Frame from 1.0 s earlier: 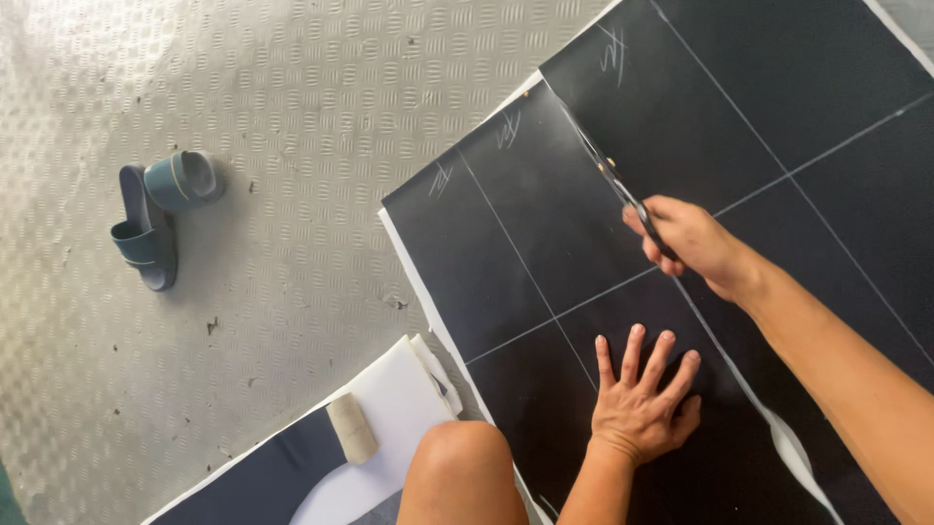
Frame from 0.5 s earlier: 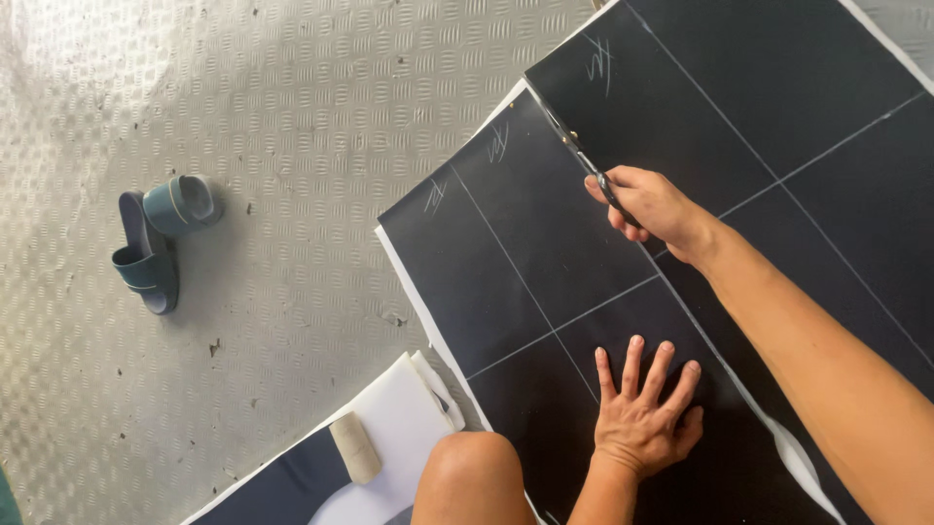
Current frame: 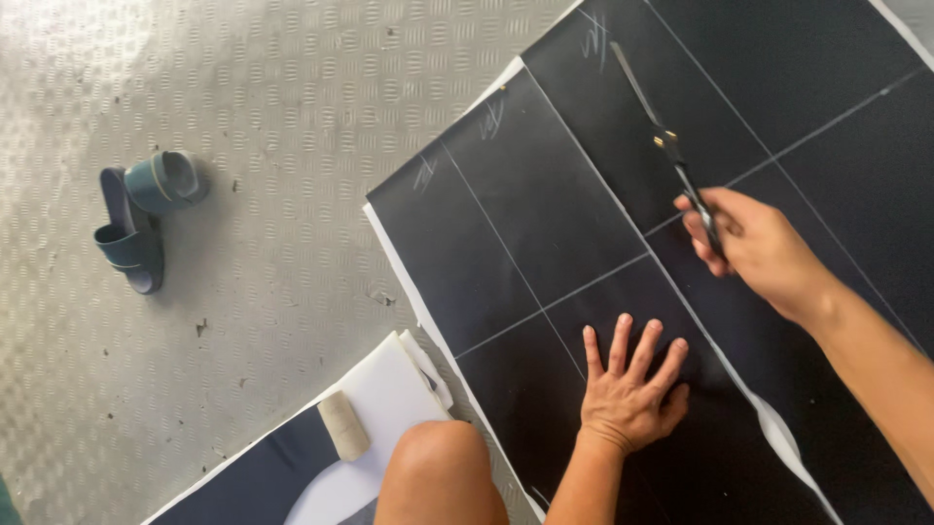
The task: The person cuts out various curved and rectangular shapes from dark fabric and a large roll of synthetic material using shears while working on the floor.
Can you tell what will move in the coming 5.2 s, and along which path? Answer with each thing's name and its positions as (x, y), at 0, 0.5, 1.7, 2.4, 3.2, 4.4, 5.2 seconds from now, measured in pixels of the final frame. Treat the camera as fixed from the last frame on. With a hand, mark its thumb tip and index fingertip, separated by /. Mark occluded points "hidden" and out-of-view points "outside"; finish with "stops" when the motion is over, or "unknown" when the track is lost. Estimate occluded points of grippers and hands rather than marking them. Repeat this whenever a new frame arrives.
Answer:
black shears with brass pivot: (674, 157) (774, 366) outside outside stops
black rectangular panel with chalk cross: (781, 168) (781, 168) (781, 168) (751, 256) (629, 417) (527, 395) (518, 377)
black rectangular panel with chalk cross: (555, 324) (555, 324) (535, 403) (548, 402) (479, 405) hidden hidden
left hand: (683, 394)/(682, 345) (670, 393)/(670, 347) (532, 390)/(516, 354) (542, 375)/(529, 345) (506, 270)/(490, 234) (485, 358)/(438, 325) (471, 387)/(436, 324)
right hand: (699, 222)/(673, 216) (756, 455)/(754, 421) outside (890, 371)/(906, 396) outside (688, 486)/(758, 472) (622, 496)/(640, 466)

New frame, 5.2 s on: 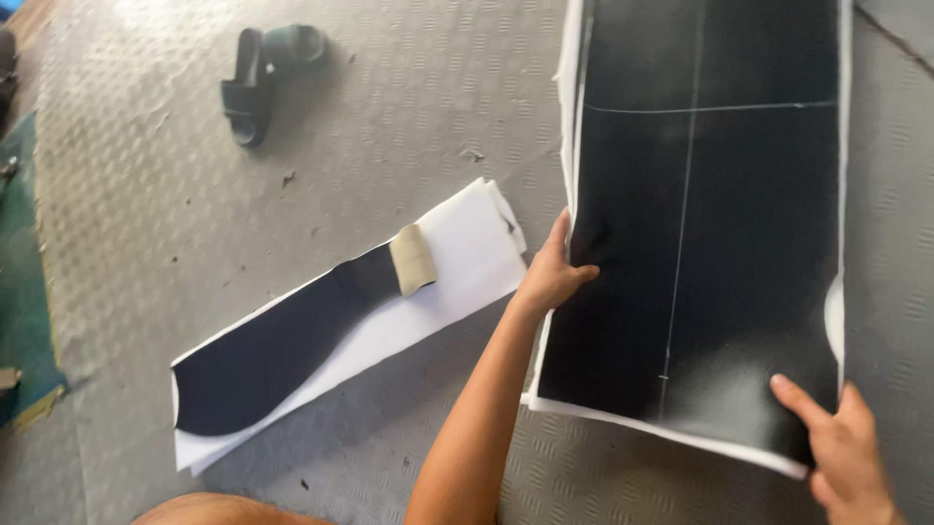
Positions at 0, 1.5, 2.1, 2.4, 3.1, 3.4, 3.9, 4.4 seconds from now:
black shears with brass pivot: (552, 182) hidden hidden outside outside outside outside outside
black rectangular panel with chalk cross: (693, 197) (639, 180) (732, 210) (790, 334) stops
left hand: (594, 271)/(560, 209) (540, 238)/(535, 204) (683, 333)/(691, 298) (805, 487)/(846, 489) outside outside outside outside
right hand: (770, 383)/(782, 367) (744, 396)/(756, 378) (871, 489)/outside outside outside outside outside outside

